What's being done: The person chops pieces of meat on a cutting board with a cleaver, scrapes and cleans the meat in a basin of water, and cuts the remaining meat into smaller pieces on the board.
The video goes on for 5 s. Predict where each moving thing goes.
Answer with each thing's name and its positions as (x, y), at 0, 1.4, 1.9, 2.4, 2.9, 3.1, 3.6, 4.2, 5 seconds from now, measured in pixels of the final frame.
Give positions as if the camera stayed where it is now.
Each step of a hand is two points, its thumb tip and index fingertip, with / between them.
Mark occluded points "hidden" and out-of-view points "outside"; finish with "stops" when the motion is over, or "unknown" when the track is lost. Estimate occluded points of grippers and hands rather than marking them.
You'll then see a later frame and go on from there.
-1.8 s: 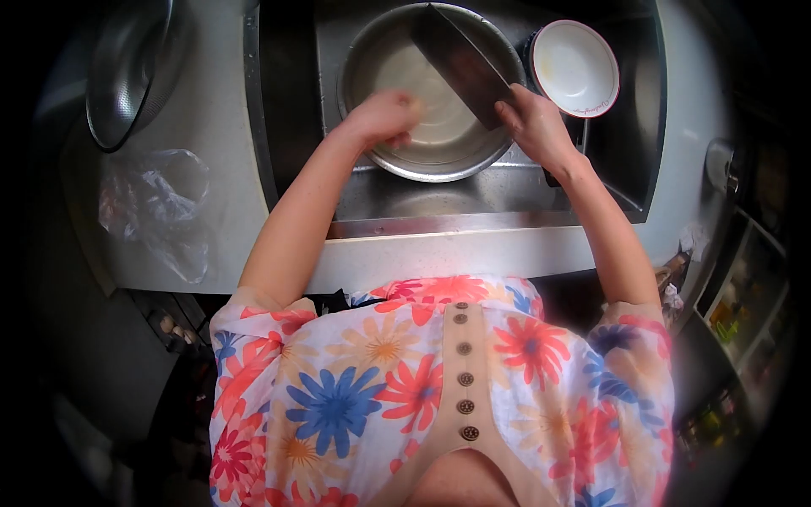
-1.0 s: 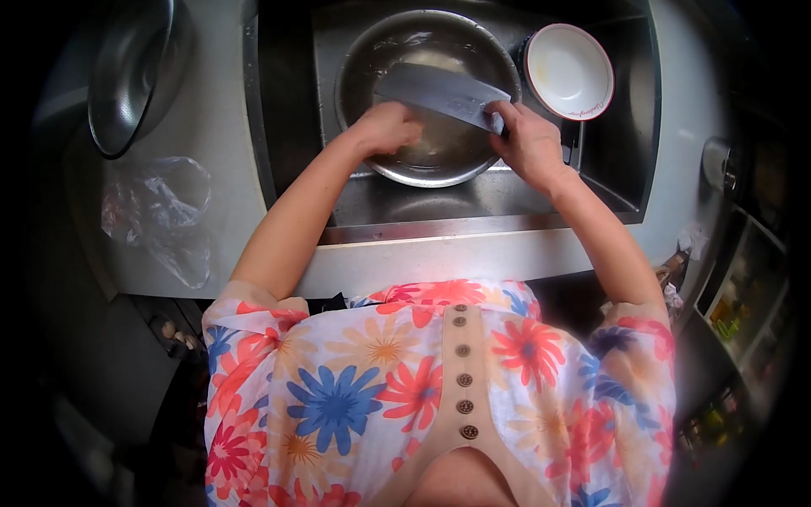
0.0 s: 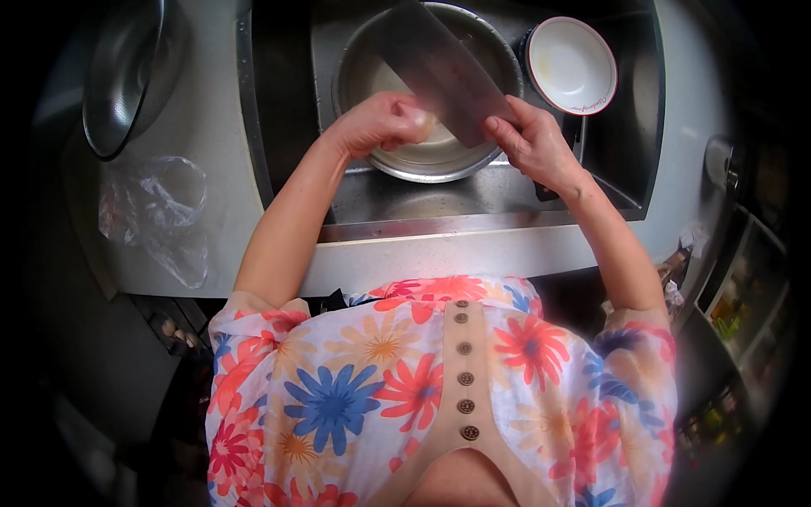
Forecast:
steel cleaver: (444, 72) (442, 66) (445, 69) (488, 58) (509, 71) (471, 83) (470, 69) (455, 73) (463, 74)
small pale meat chunk: (422, 123) (432, 130) (433, 128) (419, 113) (408, 101) (406, 99) (417, 93) (435, 124) (442, 125)
left hand: (418, 139)/(430, 122) (432, 134)/(437, 120) (433, 139)/(434, 126) (406, 97)/(405, 82) (414, 83)/(429, 91) (404, 93)/(417, 87) (408, 94)/(423, 87) (429, 107)/(438, 99) (438, 112)/(446, 102)
right hand: (487, 124)/(495, 127) (490, 117)/(492, 124) (491, 119)/(489, 125) (521, 109)/(528, 122) (537, 120)/(539, 125) (506, 114)/(504, 110) (506, 116)/(508, 128) (494, 127)/(501, 131) (499, 130)/(511, 139)

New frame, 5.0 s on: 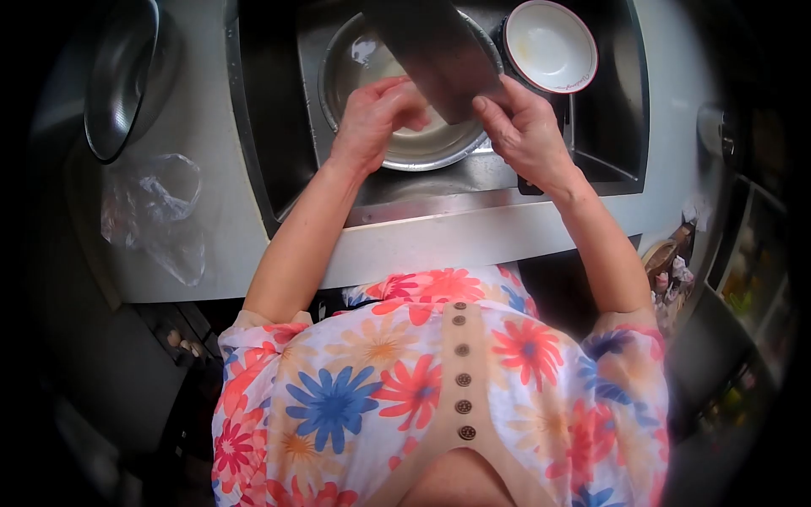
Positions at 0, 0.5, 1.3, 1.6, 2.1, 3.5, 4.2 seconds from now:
steel cleaver: (435, 53) (465, 45) (435, 59) (434, 52) (367, 119) (438, 45) (425, 46)
small pale meat chunk: (421, 106) (425, 105) (422, 101) (421, 100) (414, 82) (418, 98) (430, 121)
left hand: (416, 93)/(424, 86) (421, 94)/(426, 93) (429, 118)/(431, 120) (425, 104)/(417, 122) (409, 89)/(418, 94) (433, 110)/(433, 112) (440, 131)/(433, 121)
right hand: (475, 102)/(490, 111) (498, 91)/(501, 100) (482, 107)/(486, 107) (491, 113)/(488, 98) (493, 152)/(455, 110) (478, 112)/(456, 72) (456, 124)/(456, 116)

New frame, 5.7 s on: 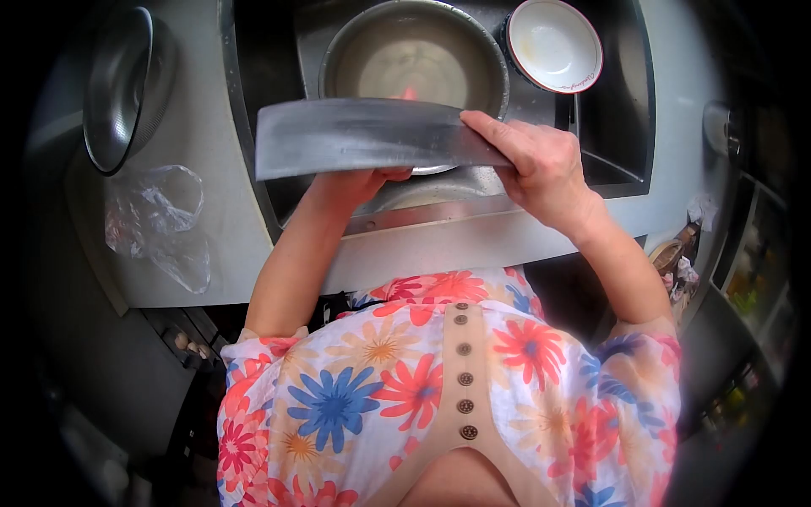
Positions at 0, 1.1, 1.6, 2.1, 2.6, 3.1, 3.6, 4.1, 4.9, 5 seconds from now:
steel cleaver: (374, 136) (381, 148) (378, 135) (447, 44) (417, 49) (409, 46) (421, 48) (437, 66) (446, 75) (438, 78)
small pale meat chunk: hidden hidden hidden (422, 107) (424, 124) (426, 123) (396, 102) (397, 90) (380, 94) (386, 92)
left hand: (386, 102)/(411, 126) (385, 107)/(410, 126) (412, 109)/(423, 134) (429, 128)/(428, 128) (436, 138)/(428, 126) (435, 139)/(425, 132) (409, 120)/(408, 102) (416, 88)/(414, 91) (394, 96)/(392, 81) (399, 100)/(399, 82)
right hand: (494, 154)/(471, 117) (495, 161)/(473, 129) (499, 160)/(473, 127) (487, 116)/(478, 55) (452, 130)/(450, 121) (454, 127)/(455, 123) (489, 109)/(463, 92) (480, 107)/(470, 70) (481, 115)/(479, 109) (476, 117)/(475, 111)

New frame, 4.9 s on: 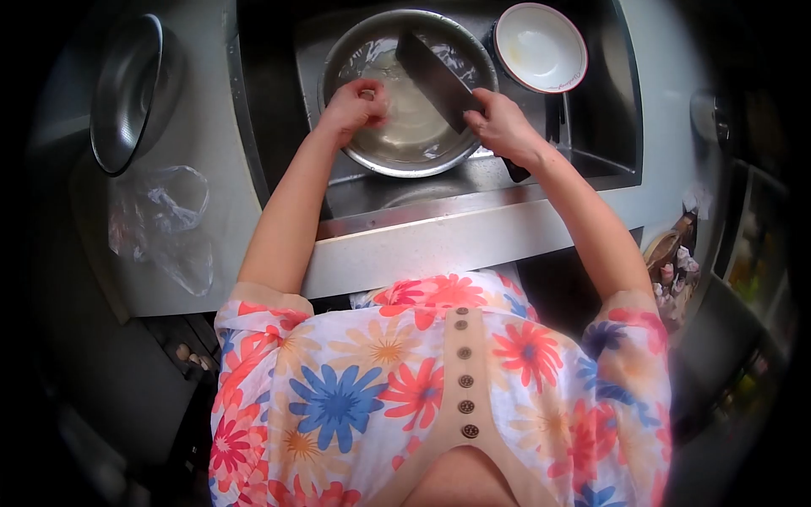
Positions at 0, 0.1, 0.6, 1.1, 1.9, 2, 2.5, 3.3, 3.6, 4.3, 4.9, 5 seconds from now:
steel cleaver: (437, 80) (430, 82) (574, 104) (671, 329) (663, 339) (662, 335) (666, 321) (658, 326) (668, 313) (660, 324) (664, 335) (669, 339)
small pale meat chunk: (376, 99) (381, 97) (382, 100) (694, 296) (692, 309) stops
medium skin-on cut of meat: hidden hidden (666, 306) (666, 306) (661, 317) (660, 315) (657, 316) (656, 322) (655, 327) (655, 328) (652, 334) (648, 327)
left hand: (389, 103)/(387, 89) (394, 106)/(394, 90) (385, 91)/(377, 90) (679, 275)/(685, 266) (651, 321)/(664, 315) (649, 318)/(662, 314) (648, 319)/(658, 316) (647, 326)/(653, 323) (646, 332)/(651, 331) (655, 330)/(652, 323) (651, 341)/(654, 326) (647, 331)/(654, 315)
right hand: (472, 115)/(471, 111) (467, 118)/(466, 113) (576, 184)/(575, 157) (647, 362)/(646, 359) (643, 370)/(641, 369) (645, 367)/(643, 366) (656, 352)/(656, 354) (647, 359)/(647, 357) (656, 343)/(656, 341) (648, 353)/(648, 354) (649, 363)/(648, 364) (650, 369)/(648, 370)

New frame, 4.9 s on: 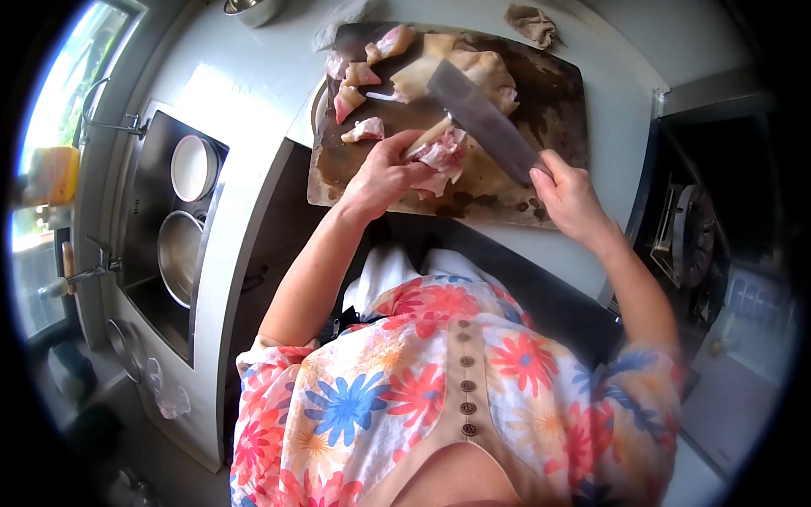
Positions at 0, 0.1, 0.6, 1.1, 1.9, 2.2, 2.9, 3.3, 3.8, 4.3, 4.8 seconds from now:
steel cleaver: (482, 120) (486, 114) (459, 130) (444, 131) (422, 122) (388, 100) (422, 145) (467, 152) (427, 160) (421, 160) (405, 151)
medium skin-on cut of meat: (438, 156) (438, 155) (422, 147) (422, 151) (424, 151) (419, 151) (429, 153) (403, 169) (403, 173) (408, 180) (410, 177)
small white and pink meat chunk: (364, 131) (364, 131) (364, 131) (364, 131) (364, 131) (364, 131) (364, 131) (364, 131) (364, 131) (341, 132) (340, 133)
left hand: (437, 167)/(441, 142) (431, 163)/(429, 134) (407, 159)/(409, 137) (416, 161)/(414, 133) (417, 158)/(412, 136) (416, 158)/(413, 138) (420, 167)/(419, 152) (407, 179)/(390, 153) (404, 180)/(396, 166) (408, 179)/(401, 169) (409, 178)/(404, 169)
right hand: (534, 172)/(542, 174) (535, 179)/(544, 183) (508, 175)/(519, 179) (495, 180)/(507, 179) (476, 170)/(484, 167) (447, 147)/(455, 143) (483, 203)/(488, 192) (512, 199)/(524, 196) (490, 210)/(499, 206) (478, 209)/(488, 203) (463, 201)/(471, 193)

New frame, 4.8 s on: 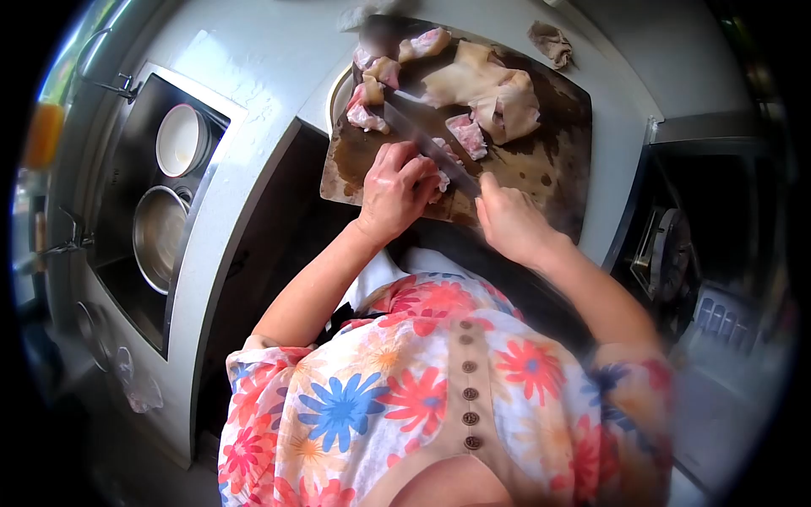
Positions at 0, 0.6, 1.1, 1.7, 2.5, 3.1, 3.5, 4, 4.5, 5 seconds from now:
steel cleaver: (431, 148) (466, 179) (553, 179) (583, 182) (605, 187) (599, 176) (603, 191) (627, 198) (586, 125) (561, 119)
large skin-on meat slab: (485, 91) (485, 91) (485, 91) (485, 91) (522, 126) (524, 122) (528, 118) (526, 130) (511, 118) (516, 124)
medium skin-on cut of meat: (436, 175) (413, 173) (382, 126) (399, 128) stops
pink streaky meat chunk: (466, 136) (466, 136) (466, 136) (506, 133) (451, 155) stops
left hand: (432, 176)/(429, 166) (405, 177)/(410, 158) (437, 171)/(442, 161) (499, 132)/(513, 125) (545, 182)/(546, 154) (526, 156)/(547, 128) (545, 119)/(544, 113) (553, 126)/(544, 123) (548, 164)/(554, 136) (536, 169)/(552, 146)
right hand: (483, 204)/(491, 197) (512, 226)/(523, 222) (562, 238)/(568, 239) (592, 233)/(593, 233) (618, 234)/(619, 236) (613, 226)/(612, 226) (612, 239)/(608, 233) (630, 243)/(626, 249) (616, 169)/(623, 175) (594, 155)/(601, 158)

